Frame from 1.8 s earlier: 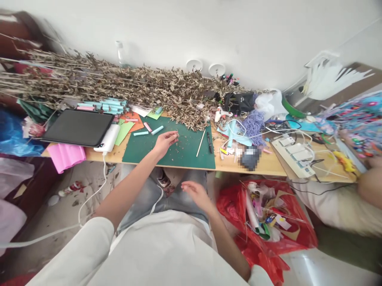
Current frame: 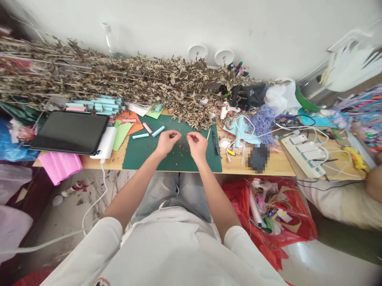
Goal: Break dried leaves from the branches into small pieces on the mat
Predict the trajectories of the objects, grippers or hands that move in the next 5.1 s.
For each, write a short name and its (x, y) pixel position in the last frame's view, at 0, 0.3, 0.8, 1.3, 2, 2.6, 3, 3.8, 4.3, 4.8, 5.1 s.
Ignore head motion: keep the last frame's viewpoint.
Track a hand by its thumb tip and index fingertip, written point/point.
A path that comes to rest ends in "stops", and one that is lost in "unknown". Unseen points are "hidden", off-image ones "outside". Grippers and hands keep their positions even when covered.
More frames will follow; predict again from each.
small bunch of dried leaves: (178, 137) (181, 140) (180, 141) (180, 139) (176, 139) (181, 140) (180, 142) (184, 141) stops

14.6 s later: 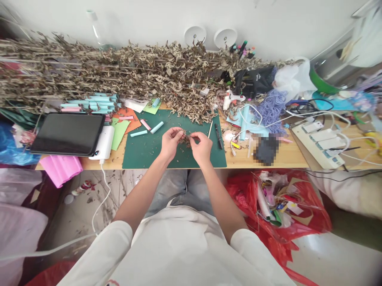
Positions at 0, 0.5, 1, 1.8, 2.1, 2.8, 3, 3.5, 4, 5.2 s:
left hand: (184, 131)/(181, 130) (186, 134)/(183, 130) (187, 140)/(186, 136) (188, 135)/(185, 132) (189, 134)/(185, 131) (188, 131)/(184, 131) (188, 132)/(184, 130) (188, 132)/(185, 131) (189, 135)/(185, 131) (186, 129)/(183, 128)

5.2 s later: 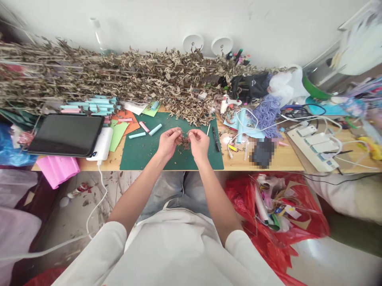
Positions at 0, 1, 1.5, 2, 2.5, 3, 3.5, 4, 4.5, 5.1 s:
small bunch of dried leaves: (181, 134) (185, 135) (185, 136) (184, 135) (186, 134) (185, 136) (186, 140) (185, 145) stops
left hand: (184, 132)/(181, 131) (186, 134)/(184, 132) (184, 136)/(183, 133) (185, 136)/(184, 133) (188, 137)/(185, 134) (184, 137)/(182, 133) (185, 138)/(185, 134) (179, 140)/(183, 136) (180, 140)/(181, 132) (179, 148)/(178, 135)

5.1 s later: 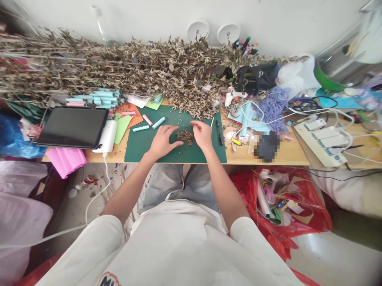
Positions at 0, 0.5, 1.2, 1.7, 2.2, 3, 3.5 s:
light blue paper tube: (141, 128) (141, 128) (141, 128) (141, 128) (141, 128) (142, 128) (153, 129)
left hand: (182, 141)/(180, 128) (182, 151)/(179, 133) (168, 119)/(177, 118) (175, 119)/(179, 103) (179, 115)/(188, 96) (146, 129)/(149, 126) (159, 131)/(156, 129)
right hand: (195, 127)/(188, 125) (189, 128)/(183, 128) (199, 126)/(195, 124) (182, 129)/(188, 111) (195, 126)/(199, 106) (188, 140)/(188, 132) (189, 135)/(189, 129)

